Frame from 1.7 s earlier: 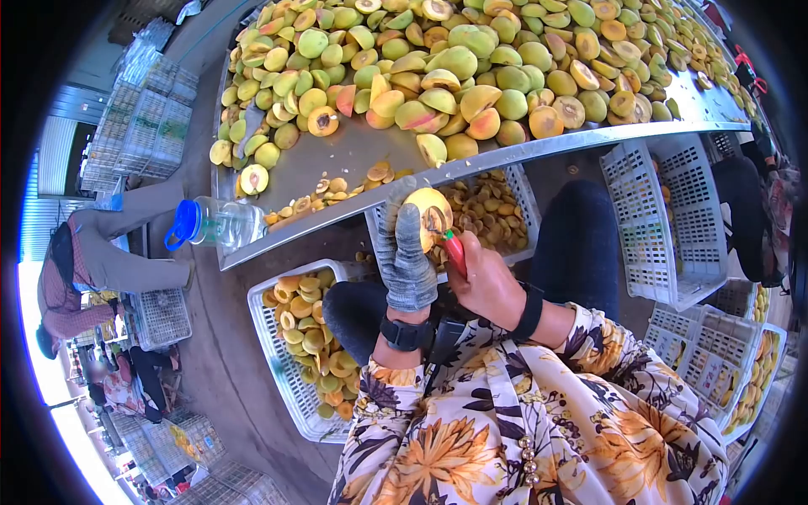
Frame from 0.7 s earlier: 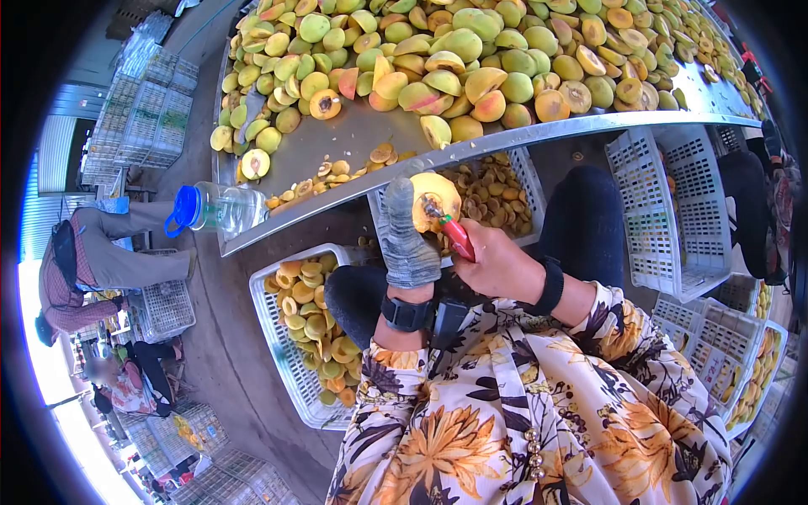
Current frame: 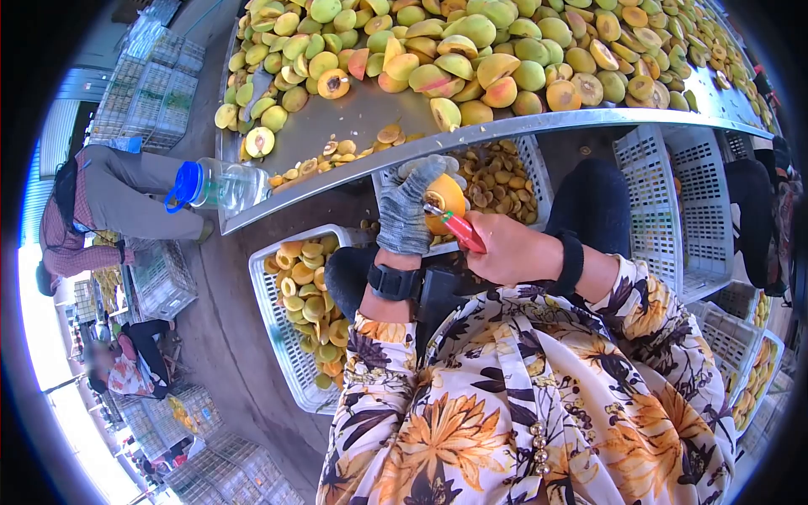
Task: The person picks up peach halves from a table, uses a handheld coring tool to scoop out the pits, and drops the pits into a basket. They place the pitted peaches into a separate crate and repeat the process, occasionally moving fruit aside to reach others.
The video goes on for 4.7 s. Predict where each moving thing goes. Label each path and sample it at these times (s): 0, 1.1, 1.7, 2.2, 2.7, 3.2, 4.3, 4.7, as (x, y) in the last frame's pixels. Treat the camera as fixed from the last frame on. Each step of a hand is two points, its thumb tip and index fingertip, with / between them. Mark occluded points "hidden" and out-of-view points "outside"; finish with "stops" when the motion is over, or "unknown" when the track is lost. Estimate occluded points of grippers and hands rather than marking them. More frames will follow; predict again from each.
red-handled coring tool: (460, 229) (478, 213) (525, 178) (472, 147) (449, 225) (457, 252) (449, 246) (435, 241)
orange peach half with dark pit: (333, 85) (333, 85) (349, 83) (436, 160) (416, 209) (439, 234) (426, 228) (412, 219)
left hand: (430, 164)/(441, 163) (281, 245)/(271, 238) (354, 94)/(342, 84) (404, 157)/(406, 136) (372, 181)/(401, 170) (426, 178)/(444, 188) (410, 177)/(437, 189) (371, 183)/(415, 180)
right hand: (473, 259)/(473, 246) (489, 226)/(490, 210) (517, 201)/(520, 167) (443, 172)/(444, 154) (448, 246)/(456, 225) (464, 270)/(462, 254) (459, 272)/(450, 261) (444, 273)/(436, 262)

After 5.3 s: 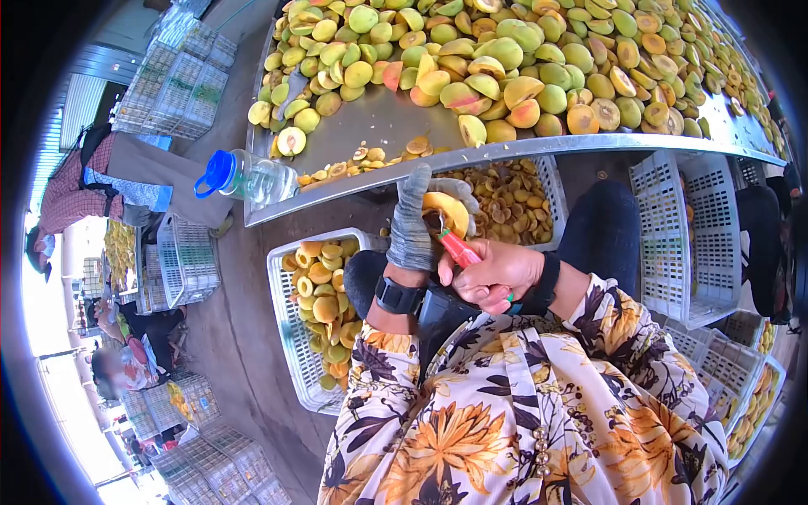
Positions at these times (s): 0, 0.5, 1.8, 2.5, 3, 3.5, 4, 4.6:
red-handled coring tool: (457, 247) (506, 225) (540, 171) (502, 228) (478, 244) (472, 253) (466, 253) (467, 244)
pale yellow peach half: hidden hidden (505, 188) (480, 204) (464, 216) (461, 227) (453, 226) (452, 214)
left hand: (419, 172)/(457, 189) (330, 275)/(322, 270) (481, 190)/(476, 163) (468, 193)/(462, 174) (455, 185)/(468, 184) (454, 191)/(467, 193) (443, 188)/(459, 195) (438, 179)/(442, 174)
right hand: (459, 288)/(448, 282) (516, 237)/(519, 223) (525, 189)/(516, 179) (500, 246)/(509, 234) (484, 262)/(483, 245) (475, 279)/(471, 270) (469, 288)/(461, 281) (469, 273)/(457, 270)

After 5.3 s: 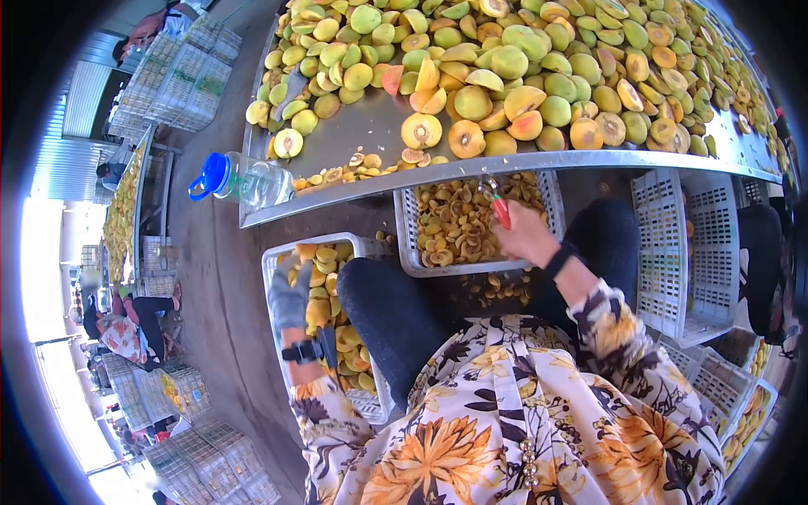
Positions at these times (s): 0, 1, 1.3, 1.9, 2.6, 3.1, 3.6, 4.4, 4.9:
red-handled coring tool: (500, 208) (492, 192) (468, 218) (481, 250) (466, 260) (461, 271) (458, 272) (491, 235) (517, 235)
yellow peach half: (422, 131) (452, 209) (426, 212) (462, 217) (451, 228) (446, 242) (449, 240) (315, 285) hidden
left hand: (311, 265)/(298, 257) (438, 199)/(436, 166) (396, 192)/(419, 185) (453, 201)/(452, 186) (446, 202)/(447, 196) (444, 211)/(452, 210) (439, 207)/(452, 208) (307, 264)/(297, 257) (428, 120)/(404, 96)
right hand: (505, 226)/(510, 219) (470, 219)/(467, 207) (457, 236)/(474, 214) (477, 271)/(485, 259) (460, 294)/(460, 286) (463, 291)/(460, 279) (457, 307)/(450, 300) (501, 254)/(499, 245) (511, 253)/(519, 238)

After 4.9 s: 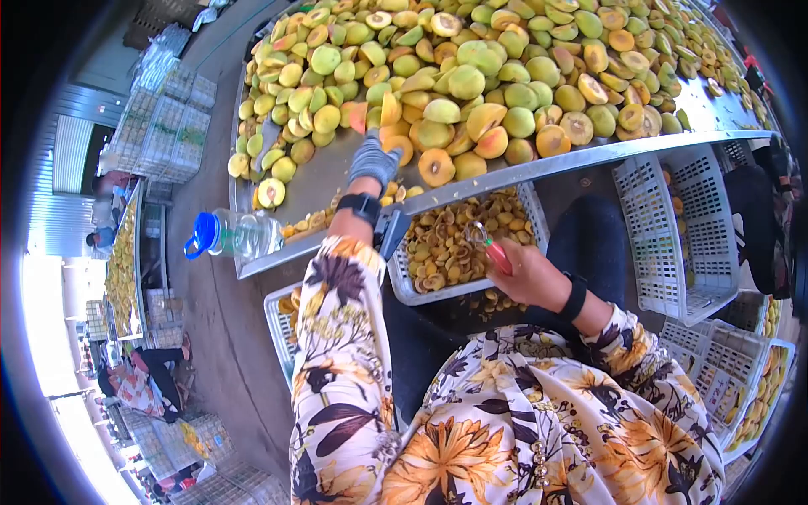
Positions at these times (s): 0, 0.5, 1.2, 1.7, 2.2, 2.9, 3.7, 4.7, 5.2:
red-handled coring tool: (495, 254) (481, 200) (447, 266) (450, 282) (439, 282) (476, 259) (467, 220) (454, 276) (444, 279)
orange peach half: (398, 150) (429, 201) (423, 244) (426, 258) (423, 254) hidden hidden hidden hidden
orange-yellow peach half: (436, 167) (436, 167) (436, 167) (436, 167) (436, 167) (436, 167) (431, 238) (430, 252) (418, 263)
left hand: (397, 154)/(372, 133) (426, 203)/(414, 182) (397, 224)/(411, 212) (404, 220)/(427, 231) (396, 219)/(422, 227) (339, 220)/(318, 206) (411, 238)/(412, 208) (404, 237)/(410, 225) (394, 217)/(430, 240)
right hand: (491, 272)/(497, 256) (460, 220)/(474, 196) (448, 278)/(457, 268) (455, 300)/(454, 294) (443, 311)/(433, 312) (470, 279)/(479, 248) (450, 249)/(444, 239) (457, 297)/(462, 284) (450, 298)/(451, 283)

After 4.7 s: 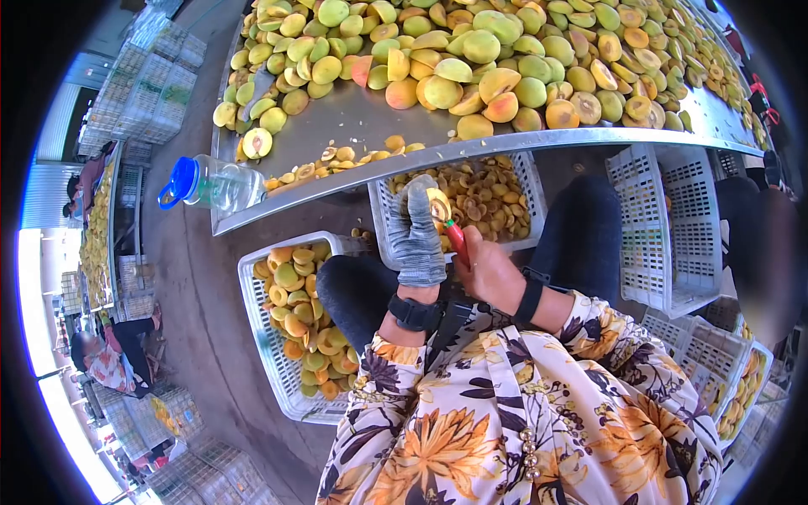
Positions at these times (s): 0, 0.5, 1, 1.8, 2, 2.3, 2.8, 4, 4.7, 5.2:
red-handled coring tool: (456, 237) (445, 240) (466, 183) (447, 242) (445, 250) (440, 236) (435, 248) (427, 249) (429, 235) (426, 248)
orange-yellow peach half: (434, 208) (419, 219) (431, 205) (431, 209) (424, 228) (419, 210) (416, 226) (409, 223) (400, 207) (409, 218)
left hand: (409, 188)/(413, 178) (397, 168)/(433, 196) (368, 178)/(423, 166) (395, 177)/(426, 181) (405, 168)/(437, 193) (384, 182)/(413, 171) (414, 190)/(429, 195) (385, 173)/(420, 195) (355, 177)/(404, 177) (384, 174)/(415, 190)
right hand: (457, 261)/(464, 246) (450, 261)/(452, 245) (441, 206)/(443, 204) (450, 260)/(456, 250) (450, 267)/(451, 255) (440, 268)/(441, 254) (440, 274)/(438, 265) (436, 289)/(429, 282) (433, 276)/(422, 270) (435, 288)/(421, 282)

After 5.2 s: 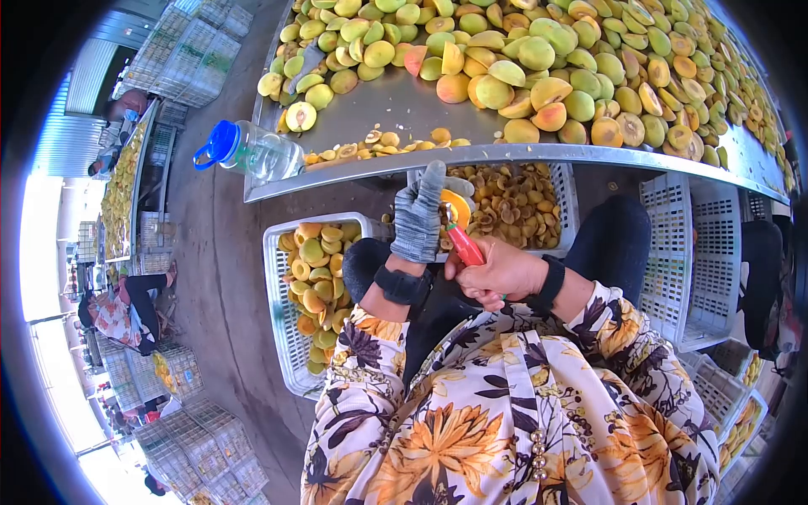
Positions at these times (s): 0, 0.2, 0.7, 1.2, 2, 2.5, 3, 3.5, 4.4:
red-handled coring tool: (462, 242) (462, 240) (491, 213) (510, 223) (555, 177) (544, 177) (496, 225) (506, 239) (511, 230)
orange-yellow peach half: (452, 211) (450, 213) (417, 203) hidden hidden hidden hidden hidden hidden
yellow-green peach half: (494, 92) (494, 92) (494, 92) (494, 92) (481, 165) (498, 189) (460, 197) (485, 203) (500, 196)
left hand: (432, 164)/(459, 185) (430, 160)/(466, 191) (373, 175)/(416, 176) (356, 195)/(339, 179) (463, 122)/(494, 150) (457, 159)/(489, 171) (427, 172)/(455, 167) (462, 174)/(469, 167) (481, 179)/(487, 169)
right hand: (466, 283)/(453, 276) (465, 283)/(456, 275) (499, 241)/(492, 232) (503, 247)/(514, 235) (534, 198)/(542, 167) (518, 191)/(519, 183) (484, 239)/(497, 230) (504, 255)/(513, 245) (506, 248)/(515, 237)

